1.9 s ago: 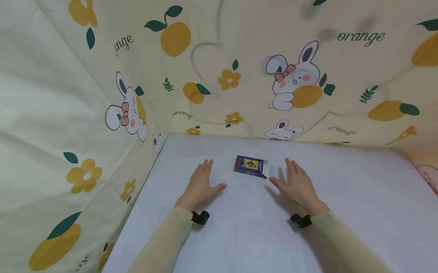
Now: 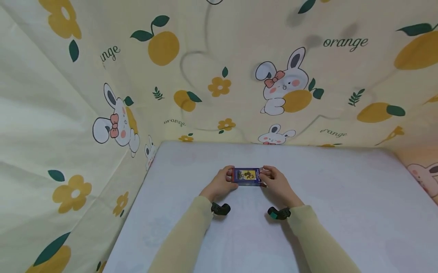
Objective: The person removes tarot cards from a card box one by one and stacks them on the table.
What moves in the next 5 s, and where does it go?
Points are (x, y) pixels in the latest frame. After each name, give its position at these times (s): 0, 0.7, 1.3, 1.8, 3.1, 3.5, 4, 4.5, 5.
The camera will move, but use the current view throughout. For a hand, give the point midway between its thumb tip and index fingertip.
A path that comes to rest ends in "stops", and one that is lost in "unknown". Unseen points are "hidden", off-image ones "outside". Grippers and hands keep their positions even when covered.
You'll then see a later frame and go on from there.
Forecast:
purple tarot card box: (246, 177) (245, 178) (243, 179) (245, 180) (243, 178) (242, 177) (241, 177) (239, 177) (236, 177)
left hand: (240, 176) (239, 179) (236, 180) (238, 179) (237, 178) (236, 178) (235, 178) (233, 178) (230, 178)
right hand: (265, 170) (265, 171) (262, 175) (263, 175) (265, 178) (264, 177) (270, 175) (275, 173) (281, 174)

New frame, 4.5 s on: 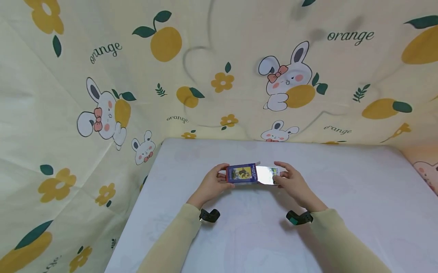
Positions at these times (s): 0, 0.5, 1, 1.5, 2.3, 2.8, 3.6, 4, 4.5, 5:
white tarot card with yellow disc: (268, 175) (272, 174) (284, 169) (293, 168) (296, 175) stops
right hand: (278, 170) (284, 170) (297, 168) (308, 170) (306, 180) (305, 183) (302, 182) (306, 178) (290, 175) (278, 176)

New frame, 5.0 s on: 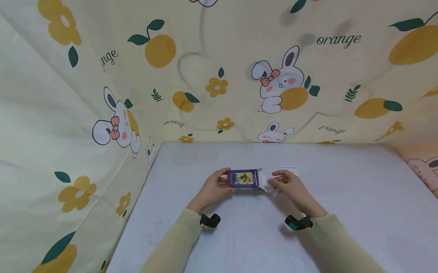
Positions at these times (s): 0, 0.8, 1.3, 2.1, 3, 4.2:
tarot card with yellow and red figure: hidden hidden hidden (262, 178) (266, 180) (270, 185)
right hand: (274, 177) (266, 179) (264, 182) (264, 182) (272, 176) (274, 182)

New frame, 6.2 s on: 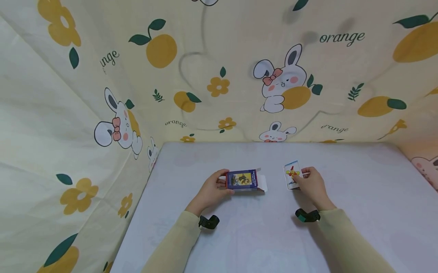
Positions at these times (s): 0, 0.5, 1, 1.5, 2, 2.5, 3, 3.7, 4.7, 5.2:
right hand: (301, 175) (302, 176) (303, 179) (304, 179) (306, 174) (291, 171) (273, 175) (266, 181) (268, 181) (270, 179)

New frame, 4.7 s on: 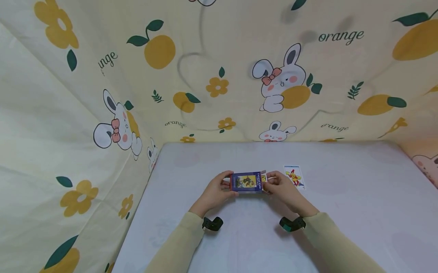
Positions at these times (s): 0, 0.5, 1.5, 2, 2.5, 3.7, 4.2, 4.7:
tarot card with man beside green bush: (264, 178) (264, 182) (272, 182) (272, 183) (273, 187) (294, 174) stops
right hand: (268, 181) (270, 178) (282, 176) (280, 178) (280, 182) (301, 173) stops

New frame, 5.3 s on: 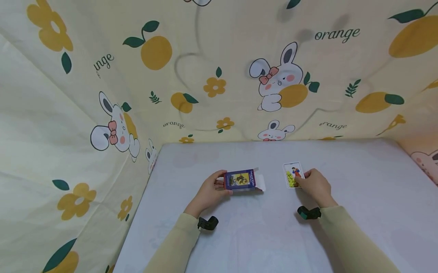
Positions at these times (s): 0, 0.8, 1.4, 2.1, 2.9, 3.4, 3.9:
right hand: (304, 179) (304, 180) (300, 174) (274, 177) (264, 181) (266, 181) (270, 178)

